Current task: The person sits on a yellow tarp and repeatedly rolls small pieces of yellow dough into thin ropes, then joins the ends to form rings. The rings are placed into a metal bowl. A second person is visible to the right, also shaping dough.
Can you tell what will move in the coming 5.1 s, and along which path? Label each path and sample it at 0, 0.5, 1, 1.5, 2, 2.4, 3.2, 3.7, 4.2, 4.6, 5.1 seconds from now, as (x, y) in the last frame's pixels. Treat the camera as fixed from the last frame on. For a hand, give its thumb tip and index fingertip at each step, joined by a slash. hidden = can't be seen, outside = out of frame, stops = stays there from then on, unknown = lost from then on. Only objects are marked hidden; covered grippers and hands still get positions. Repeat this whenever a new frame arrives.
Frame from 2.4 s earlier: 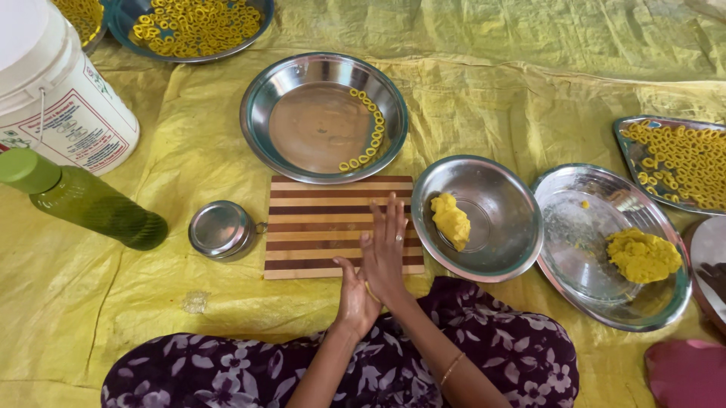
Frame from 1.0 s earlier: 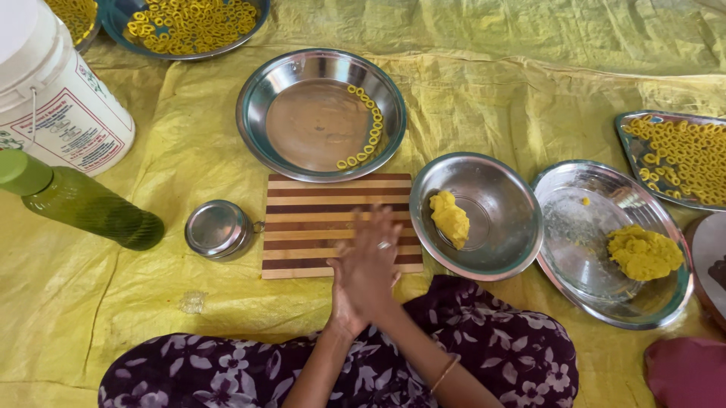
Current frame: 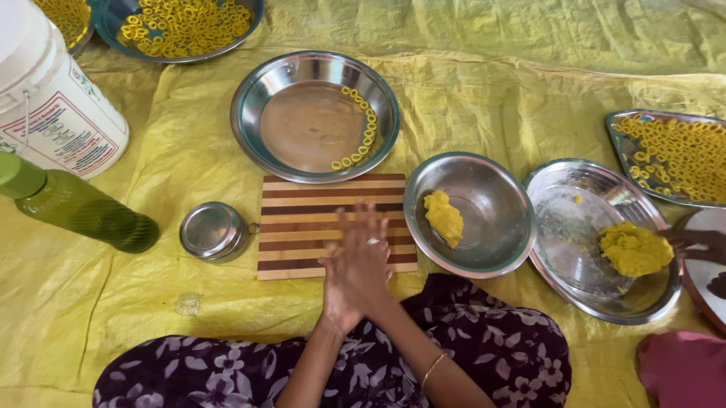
yellow dough rope shaped into a ring: hidden hidden (383, 274) (378, 274) (374, 274) (370, 274) (366, 275) (364, 276) hidden hidden hidden
left hand: (320, 260)/(357, 240) (331, 260)/(368, 237) (322, 253)/(384, 242) (322, 260)/(365, 245) (326, 259)/(367, 242) (322, 256)/(378, 244) (319, 258)/(370, 233) (320, 254)/(379, 243) (316, 258)/(362, 245) (323, 258)/(357, 239) (318, 259)/(354, 239)
right hand: (319, 255)/(343, 210) (324, 255)/(357, 223) (381, 216)/(394, 191) (330, 243)/(343, 209) (337, 250)/(347, 221) (365, 222)/(369, 198) (339, 246)/(374, 228) (364, 226)/(377, 200) (333, 244)/(352, 206) (327, 246)/(342, 207) (322, 248)/(338, 208)

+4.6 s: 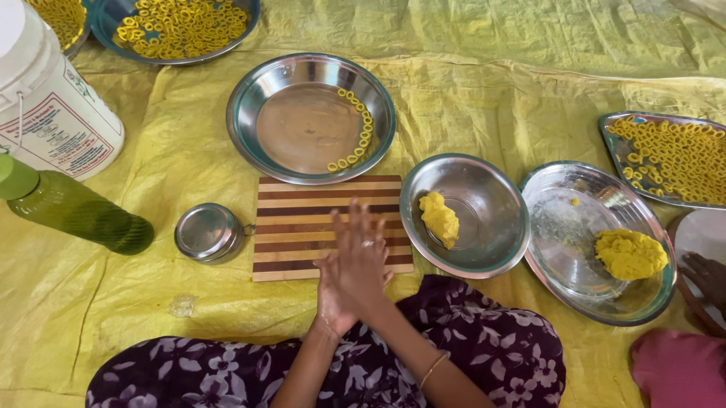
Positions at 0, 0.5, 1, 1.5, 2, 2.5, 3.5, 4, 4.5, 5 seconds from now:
yellow dough rope shaped into a ring: hidden hidden (357, 278) (340, 280) (346, 282) (351, 284) (356, 291) (344, 291) (335, 276) (377, 293)
left hand: (318, 257)/(353, 238) (313, 259)/(350, 239) (307, 252)/(372, 234) (309, 266)/(354, 255) (317, 259)/(364, 244) (310, 255)/(369, 236) (316, 256)/(373, 248) (296, 253)/(360, 228) (308, 257)/(332, 211) (361, 269)/(351, 223)
right hand: (322, 246)/(338, 207) (317, 248)/(333, 207) (377, 214)/(393, 182) (338, 242)/(355, 205) (332, 241)/(346, 207) (377, 216)/(392, 190) (353, 233)/(367, 201) (365, 223)/(382, 193) (364, 273)/(345, 287) (409, 259)/(364, 260)

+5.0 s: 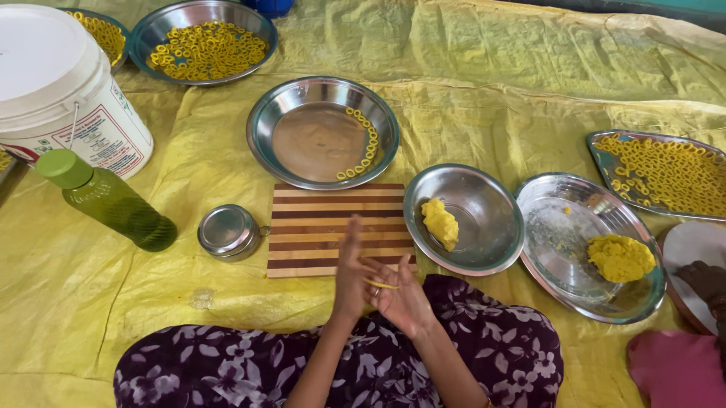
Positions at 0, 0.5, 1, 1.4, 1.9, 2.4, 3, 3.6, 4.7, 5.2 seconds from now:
yellow dough rope shaped into a ring: (382, 284) (348, 277) (353, 270) (385, 262) (387, 261) (378, 262) (382, 263) (385, 265) (376, 268) (374, 264)
left hand: (368, 256)/(359, 218) (298, 252)/(349, 221) (326, 248)/(353, 223) (368, 262)/(378, 264) (372, 269)/(377, 270) (373, 267)/(375, 266) (379, 270)/(382, 264) (383, 275)/(384, 267) (372, 264)/(378, 265) (369, 270)/(373, 265)
right hand: (411, 252)/(370, 255) (371, 275)/(372, 243) (357, 289)/(358, 278) (394, 263)/(397, 258) (400, 260)/(398, 252) (391, 268)/(392, 262) (388, 273)/(391, 263) (391, 273)/(394, 264) (395, 278)/(390, 267) (392, 279)/(388, 269)

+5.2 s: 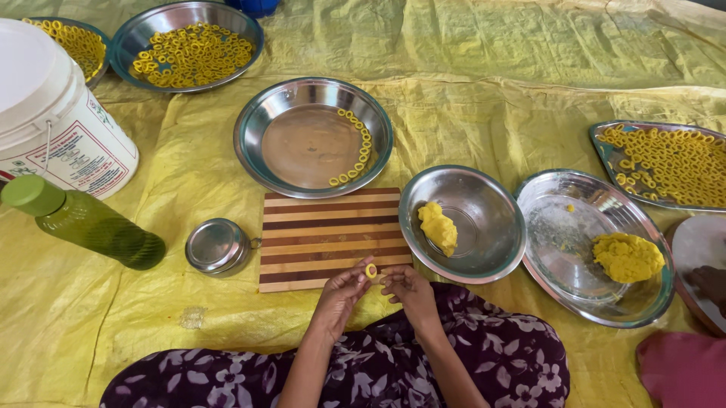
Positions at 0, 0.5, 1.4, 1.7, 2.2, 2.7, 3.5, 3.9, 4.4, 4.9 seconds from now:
yellow dough rope shaped into a ring: (371, 271) (367, 269) (324, 169) (324, 174) (325, 180) stops
left hand: (366, 277)/(370, 272) (363, 273)/(367, 268) (325, 171)/(320, 168) (320, 178)/(321, 176) (317, 175)/(324, 179) (314, 179)/(324, 173) (313, 179)/(323, 178) (317, 177)/(327, 172) (319, 176)/(328, 174) (343, 196)/(351, 191)
right hand: (391, 285)/(386, 274) (390, 285)/(386, 275) (391, 278)/(388, 271) (391, 281)/(385, 269) (387, 279)/(383, 269) (387, 280)/(382, 270) (388, 280)/(382, 268) (385, 278)/(381, 268) (385, 273)/(381, 266) (400, 261)/(394, 256)

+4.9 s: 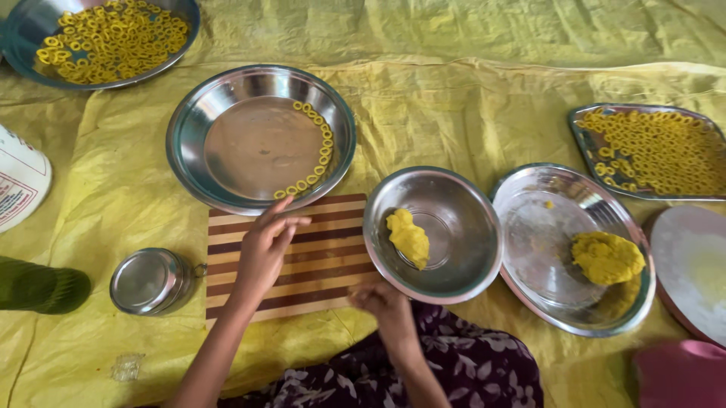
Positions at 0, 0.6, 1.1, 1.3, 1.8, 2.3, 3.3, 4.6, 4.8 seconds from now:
left hand: (293, 229)/(302, 222) (254, 297)/(259, 286) (253, 293)/(258, 282) (255, 291)/(258, 282) (253, 293)/(259, 283) (252, 295)/(257, 285) outside outside outside
right hand: (362, 295)/(355, 289) (437, 244)/(433, 235) (437, 257)/(435, 250) (424, 259)/(435, 254) (416, 260)/(428, 260) (424, 257)/(430, 256) (424, 269)/(432, 260) (424, 261)/(430, 257) (417, 255)/(422, 251)

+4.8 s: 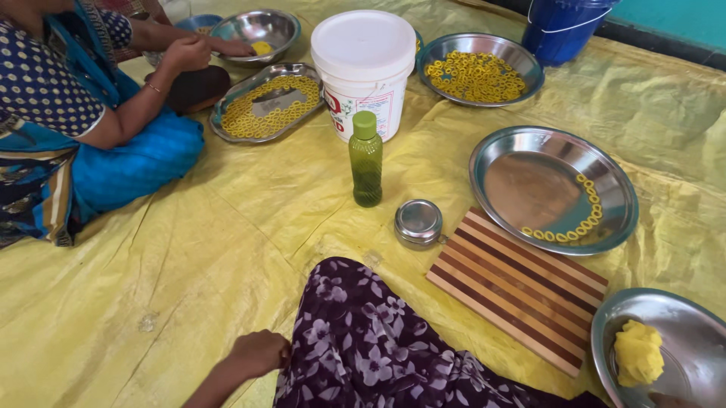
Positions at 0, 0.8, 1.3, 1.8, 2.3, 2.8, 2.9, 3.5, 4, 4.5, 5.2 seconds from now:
small yellow dough piece: hidden (558, 351) (491, 348) (473, 335) (493, 315) (491, 321) (491, 323) (494, 319) (502, 323) (497, 321) (502, 325)
left hand: (282, 368)/(278, 364) (458, 324)/(463, 310) (508, 312)/(534, 311) (488, 303)/(505, 290) (511, 289)/(526, 277) (513, 304)/(524, 290) (512, 302)/(524, 288) (477, 274)/(539, 278) (498, 288)/(547, 287) (490, 281)/(537, 280) (517, 302)/(537, 279)
right hand: (636, 366)/(641, 368) (567, 372)/(561, 361) (498, 368)/(500, 354) (625, 376)/(623, 368) (625, 373)/(638, 378) (640, 376)/(643, 378) (636, 380)/(643, 383) (595, 360)/(580, 356) (500, 336)/(513, 336) (504, 335)/(507, 327) (544, 331)/(545, 321)

